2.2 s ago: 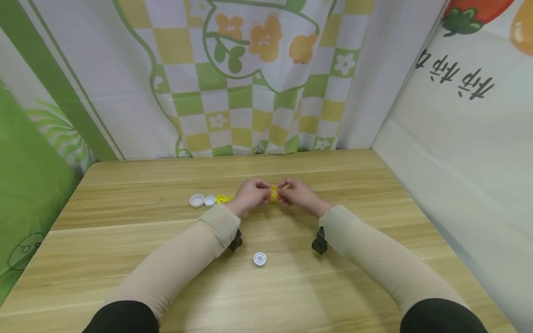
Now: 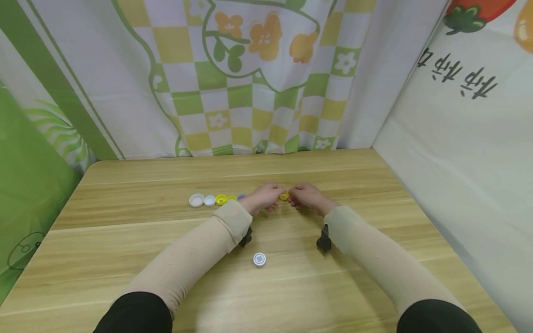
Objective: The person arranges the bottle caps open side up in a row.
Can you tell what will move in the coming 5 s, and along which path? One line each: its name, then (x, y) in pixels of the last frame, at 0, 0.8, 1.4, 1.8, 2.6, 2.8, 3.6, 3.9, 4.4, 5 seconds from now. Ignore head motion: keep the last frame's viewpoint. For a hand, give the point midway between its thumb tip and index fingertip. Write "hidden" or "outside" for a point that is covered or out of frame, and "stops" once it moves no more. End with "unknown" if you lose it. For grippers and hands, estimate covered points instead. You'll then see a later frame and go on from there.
white bottle cap with printed top: (259, 260) (259, 260) (259, 260) (259, 260) (257, 259) (256, 254) (256, 231) (259, 220) (268, 209) (275, 195)
left hand: (288, 189) (285, 191) (269, 212) (253, 236) (254, 244) (253, 240) (255, 227) (259, 219) (269, 206) (276, 193)
right hand: (292, 193) (293, 194) (277, 225) (274, 248) (265, 259) (262, 256) (262, 232) (265, 222) (273, 207) (284, 196)

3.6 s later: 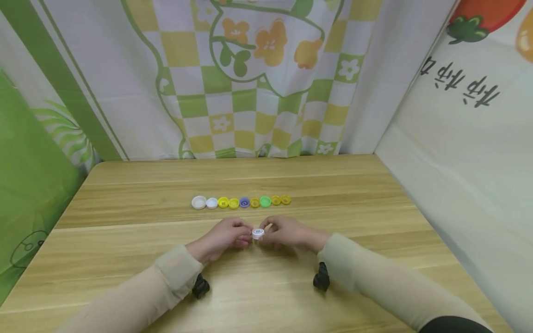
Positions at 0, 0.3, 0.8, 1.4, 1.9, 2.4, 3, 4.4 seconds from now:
white bottle cap with printed top: (258, 234) (261, 223) (270, 212) (278, 198) (283, 196) (290, 194) (297, 196) (297, 198)
left hand: (257, 230) (261, 222) (271, 209) (279, 196) (283, 190) (290, 189) (300, 193) (300, 190)
right hand: (264, 235) (267, 225) (276, 211) (286, 200) (292, 196) (297, 194) (303, 195) (305, 198)

